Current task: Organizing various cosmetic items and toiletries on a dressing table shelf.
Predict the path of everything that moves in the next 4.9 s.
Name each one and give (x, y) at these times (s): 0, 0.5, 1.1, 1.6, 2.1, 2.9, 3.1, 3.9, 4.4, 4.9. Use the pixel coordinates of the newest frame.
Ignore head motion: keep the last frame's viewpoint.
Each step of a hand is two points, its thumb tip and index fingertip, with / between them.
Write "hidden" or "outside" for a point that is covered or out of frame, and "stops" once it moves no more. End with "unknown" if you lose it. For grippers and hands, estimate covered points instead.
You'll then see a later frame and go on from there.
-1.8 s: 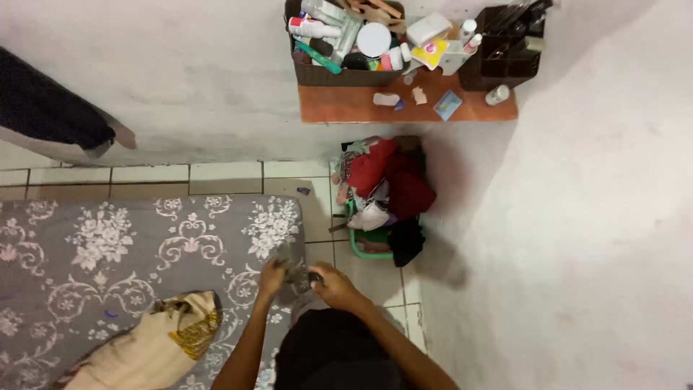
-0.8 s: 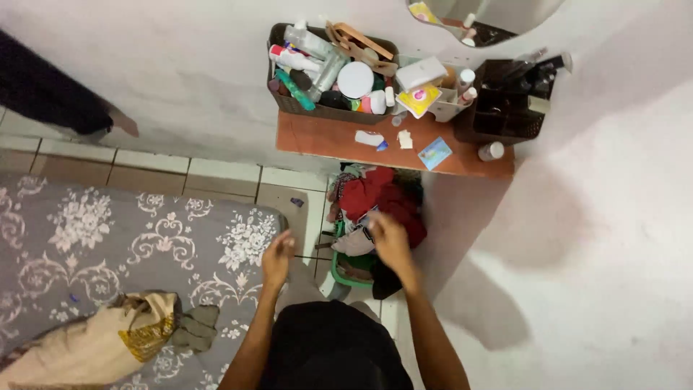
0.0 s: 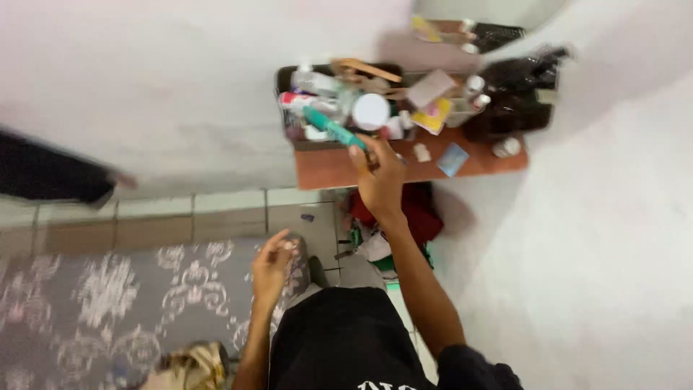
teal roll-on tube: (334, 129) (366, 239) (386, 207) (507, 104) (505, 74) (479, 115) (449, 151) (396, 191) (388, 199) (383, 199)
tall beige and green carton: (546, 96) (546, 96) (547, 112) (576, 98) (576, 96) (520, 133) (581, 139) (550, 114) stops
small silver-capped bottle: (507, 147) (507, 147) (507, 147) (507, 147) (507, 147) (507, 147) (507, 147) (507, 147) (521, 164) (537, 156)
left hand: (290, 247)/(287, 233) (367, 256)/(369, 242) (390, 219)/(387, 222) (530, 137)/(526, 92) (530, 116)/(507, 99) (494, 146)/(486, 135) (462, 174)/(455, 165) (406, 212)/(394, 211) (398, 217)/(385, 217) (392, 217)/(383, 216)
right hand: (353, 150)/(358, 138) (383, 236)/(381, 224) (543, 111)/(562, 100) (637, 60)/(635, 70) (682, 52)/(666, 30) (574, 144)/(582, 98) (613, 142)/(641, 113) (553, 131)/(566, 129) (510, 166)/(528, 160) (527, 159)/(551, 151)

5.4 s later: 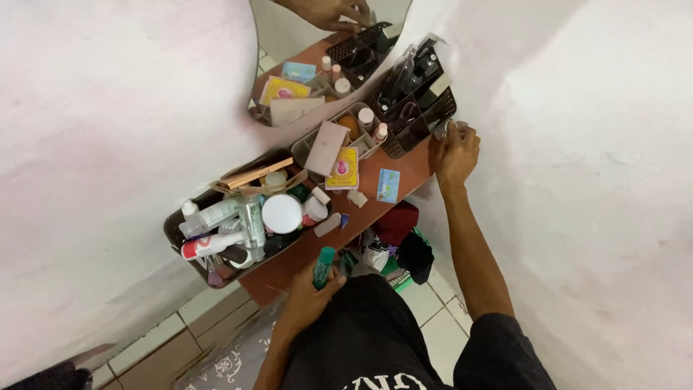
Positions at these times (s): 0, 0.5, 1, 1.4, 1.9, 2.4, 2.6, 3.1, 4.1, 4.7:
teal roll-on tube: (324, 266) (283, 242) (186, 218) (202, 216) (345, 197) (342, 235) (320, 245) (290, 262) (322, 264) (328, 265)
flat copper makeup palette: (259, 173) (259, 173) (211, 186) (243, 186) (409, 179) (416, 152) (415, 151) (420, 155) stops
flat pink box: (327, 147) (327, 147) (327, 147) (327, 147) (327, 147) (327, 147) (327, 147) (311, 156) (427, 180) (398, 198)
left hand: (341, 278)/(331, 280) (284, 253)/(294, 238) (205, 215)/(198, 206) (226, 211)/(231, 196) (366, 203)/(362, 188) (360, 240)/(359, 225) (338, 250)/(337, 235) (309, 261)/(308, 242) (339, 269)/(342, 253) (347, 269)/(346, 253)
right hand: (446, 135)/(451, 122) (323, 185)/(318, 169) (235, 189)/(220, 173) (280, 211)/(262, 212) (415, 186)/(407, 190) (418, 148)/(424, 157) (417, 150)/(425, 158) (327, 152)/(306, 141) (425, 187)/(428, 187) (398, 203)/(407, 196)

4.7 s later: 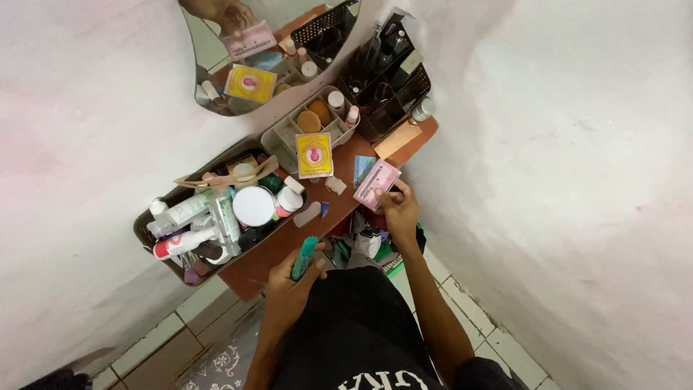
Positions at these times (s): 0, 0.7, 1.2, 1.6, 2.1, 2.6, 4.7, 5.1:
teal roll-on tube: (304, 258) (294, 262) (297, 259) (314, 249) (350, 219) (476, 265) hidden outside
flat pink box: (377, 185) (352, 172) (232, 129) stops
light blue ID card: (364, 168) (364, 168) (362, 180) (372, 176) (406, 208) (511, 295) hidden hidden
left hand: (323, 261)/(322, 244) (313, 265)/(315, 249) (312, 264)/(312, 251) (324, 255)/(322, 253) (364, 225)/(370, 231) (494, 289)/(486, 270) unknown
right hand: (378, 191)/(388, 182) (360, 185)/(372, 170) (353, 194)/(370, 161) (365, 189)/(378, 156) (417, 215)/(417, 211) (530, 312)/(540, 307) outside outside

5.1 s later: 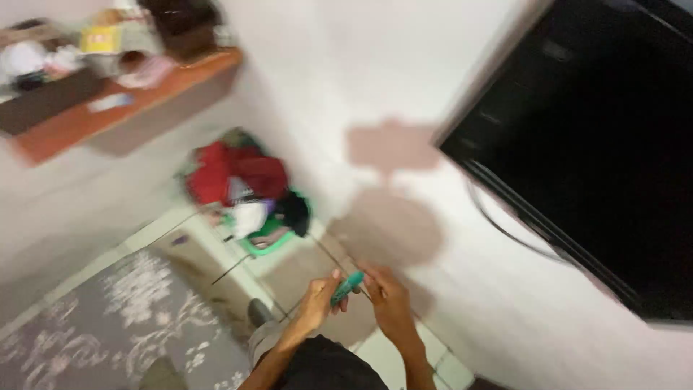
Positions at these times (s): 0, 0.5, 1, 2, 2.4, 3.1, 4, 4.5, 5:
teal roll-on tube: (346, 287) (104, 265) (40, 155) outside outside outside outside stops
yellow square box: (101, 39) (101, 39) (101, 39) (101, 39) (101, 39) (101, 39) (101, 39) (58, 30) (12, 12)
left hand: (335, 272)/(353, 292) (123, 248)/(151, 256) (27, 153)/(71, 151) outside outside outside outside outside outside
right hand: (373, 278)/(371, 262) (93, 262)/(96, 247) (41, 134)/(38, 124) outside outside outside outside (21, 9)/(32, 2) outside

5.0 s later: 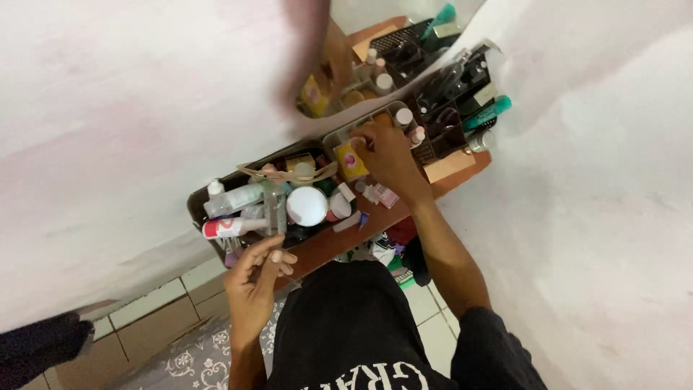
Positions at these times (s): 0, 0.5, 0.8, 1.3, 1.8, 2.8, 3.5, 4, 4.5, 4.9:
beige strappy face mask: (288, 173) (284, 176) (290, 179) (306, 165) (350, 153) stops
red lip tint with white cap: (344, 190) (344, 190) (344, 190) (344, 190) (344, 190) (332, 178) (482, 120) (482, 116) (487, 112) (477, 130)
left hand: (277, 253)/(281, 237) (278, 248)/(281, 231) (280, 246)/(284, 230) (294, 244)/(298, 227) (287, 247)/(292, 230) (294, 244)/(296, 227) (299, 243)/(301, 228) (301, 245)/(302, 228) (300, 247)/(299, 228) (287, 239)/(285, 222)
right hand: (354, 142)/(352, 135) (315, 178)/(313, 164) (326, 175)/(328, 169) (339, 168)/(338, 159) (366, 160)/(369, 153) (344, 201)/(338, 174) (484, 114)/(491, 113) (481, 116)/(488, 108) (481, 116)/(503, 105) (371, 184)/(370, 166)

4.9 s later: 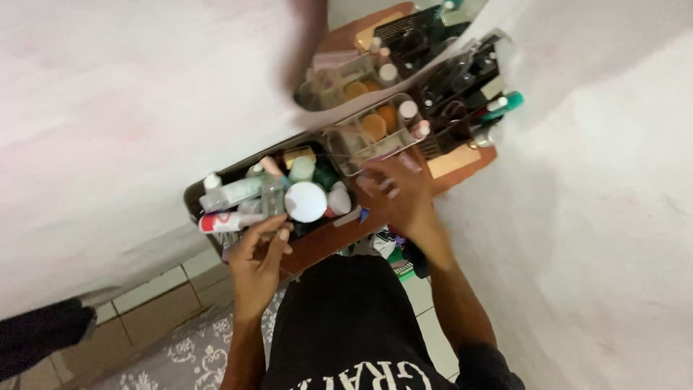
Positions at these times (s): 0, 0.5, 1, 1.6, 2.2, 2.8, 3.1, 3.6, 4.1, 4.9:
pale green squeeze tube: (302, 169) (301, 165) (310, 205) (404, 229) (508, 154) (510, 145) (483, 124) (420, 193) (370, 227) (364, 222)
left hand: (286, 233)/(285, 216) (273, 238)/(271, 221) (313, 226)/(305, 190) (391, 243)/(393, 216) (331, 248)/(334, 229) (343, 253)/(345, 232) (342, 255)/(344, 233) (382, 240)/(368, 186) (386, 237)/(386, 220) (381, 233)/(381, 214)
right hand: (375, 180)/(375, 160) (301, 163)/(302, 143) (373, 200)/(372, 183) (408, 239)/(413, 218) (520, 157)/(531, 157) (519, 151)/(528, 155) (494, 125)/(503, 126) (440, 191)/(453, 176) (451, 123)/(461, 94) (448, 121)/(446, 107)

